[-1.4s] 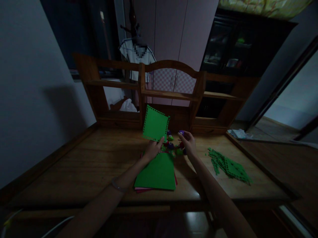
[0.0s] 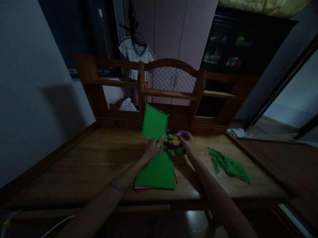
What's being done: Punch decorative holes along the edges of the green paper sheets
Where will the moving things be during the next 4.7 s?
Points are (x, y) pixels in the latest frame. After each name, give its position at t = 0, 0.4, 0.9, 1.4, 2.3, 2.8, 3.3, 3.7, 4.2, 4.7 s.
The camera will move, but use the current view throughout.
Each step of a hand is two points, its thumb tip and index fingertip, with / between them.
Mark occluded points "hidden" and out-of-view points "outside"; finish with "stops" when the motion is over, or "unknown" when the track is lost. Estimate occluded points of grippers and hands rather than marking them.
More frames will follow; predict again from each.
green paper sheet with punched edges: (155, 123) (155, 123) (156, 123) (155, 123) (155, 123) (155, 123) (157, 124) (158, 124) (161, 127) (163, 129)
purple craft punch: (181, 134) (182, 133) (182, 134) (181, 134) (180, 134) (179, 134) (176, 136) (171, 137) stops
left hand: (164, 137)/(163, 147) (164, 137)/(163, 146) (164, 137)/(164, 145) (165, 137)/(164, 143) (164, 137)/(166, 136) (164, 137)/(166, 135) unknown
right hand: (178, 135)/(180, 133) (179, 134)/(181, 133) (179, 134)/(181, 133) (178, 135)/(180, 133) (177, 136)/(179, 134) (176, 137)/(179, 133) (177, 134)/(175, 133) (171, 141)/(171, 136) stops

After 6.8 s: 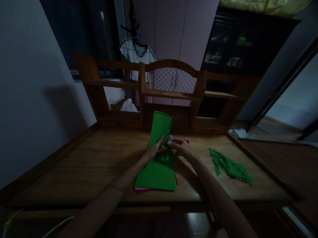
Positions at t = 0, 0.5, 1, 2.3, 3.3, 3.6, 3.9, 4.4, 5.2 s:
green paper sheet with punched edges: hidden hidden (150, 128) (155, 140) (158, 142) (157, 141) (158, 140) (159, 139) (154, 132)
right hand: (170, 144)/(168, 143) (169, 147)/(167, 143) (170, 144)/(168, 142) (172, 139)/(171, 138) (174, 138)/(173, 137) (173, 140)/(173, 139) (172, 142)/(171, 139) (172, 143)/(171, 138) (170, 144)/(170, 139)

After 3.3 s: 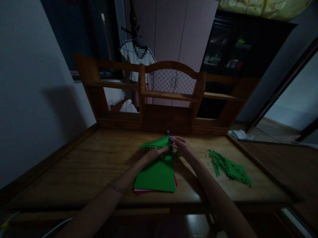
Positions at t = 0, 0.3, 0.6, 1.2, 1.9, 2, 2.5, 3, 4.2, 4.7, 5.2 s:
green paper sheet with punched edges: (157, 143) (157, 142) (157, 141) (158, 140) (154, 133) (155, 133) (154, 130) (154, 130) (155, 130) (156, 130) (157, 131)
right hand: (173, 139)/(172, 138) (172, 141)/(172, 140) (171, 143)/(170, 140) (172, 144)/(171, 139) (170, 145)/(170, 140) stops

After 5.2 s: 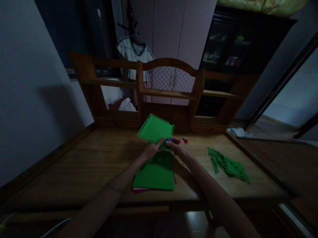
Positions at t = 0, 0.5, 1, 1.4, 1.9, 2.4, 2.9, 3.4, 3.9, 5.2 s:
green paper sheet with punched edges: (156, 130) (156, 132) (153, 131) (152, 131) (151, 132) (151, 131) (152, 132) (152, 132) hidden (143, 128)
purple craft punch: (169, 141) (168, 141) (168, 141) (168, 141) (172, 142) (171, 140) (173, 142) (171, 142) (181, 136) (178, 141)
left hand: (163, 140)/(164, 138) (163, 139)/(164, 138) (160, 139)/(162, 136) (157, 136)/(159, 136) (157, 135)/(159, 134) stops
right hand: (167, 143)/(167, 141) (167, 142)/(168, 142) (167, 143)/(165, 142) (169, 140)/(168, 140) (173, 136)/(169, 143) (170, 137)/(171, 143) (168, 141)/(171, 144) (166, 143)/(169, 141) (179, 138)/(179, 133) (173, 142)/(174, 141)

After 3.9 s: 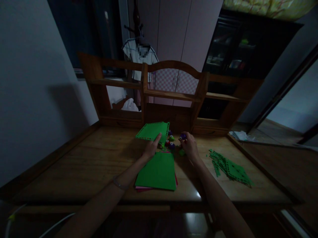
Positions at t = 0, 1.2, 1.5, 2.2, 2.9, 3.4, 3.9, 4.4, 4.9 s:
green paper sheet with punched edges: hidden (146, 128) (148, 128) (149, 129) (150, 129) (171, 132) (168, 127) (158, 128) (148, 124)
purple craft punch: (183, 137) (180, 142) (179, 142) (179, 142) hidden hidden hidden (176, 144) (176, 144)
right hand: (181, 139)/(181, 134) (175, 143)/(176, 142) (175, 143)/(176, 142) (175, 143)/(176, 142) (175, 138)/(172, 135) (181, 138)/(180, 135) (178, 138)/(180, 138) (191, 133)/(186, 135) (189, 134)/(185, 137)

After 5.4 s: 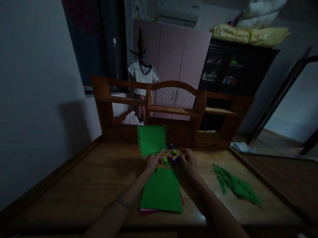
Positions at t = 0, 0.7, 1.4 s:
green paper sheet with punched edges: (152, 140) (152, 142) (161, 144)
green craft punch: (174, 153) (177, 151) (180, 149)
right hand: (182, 153)/(181, 152) (176, 152)/(175, 151) (181, 153)/(181, 149)

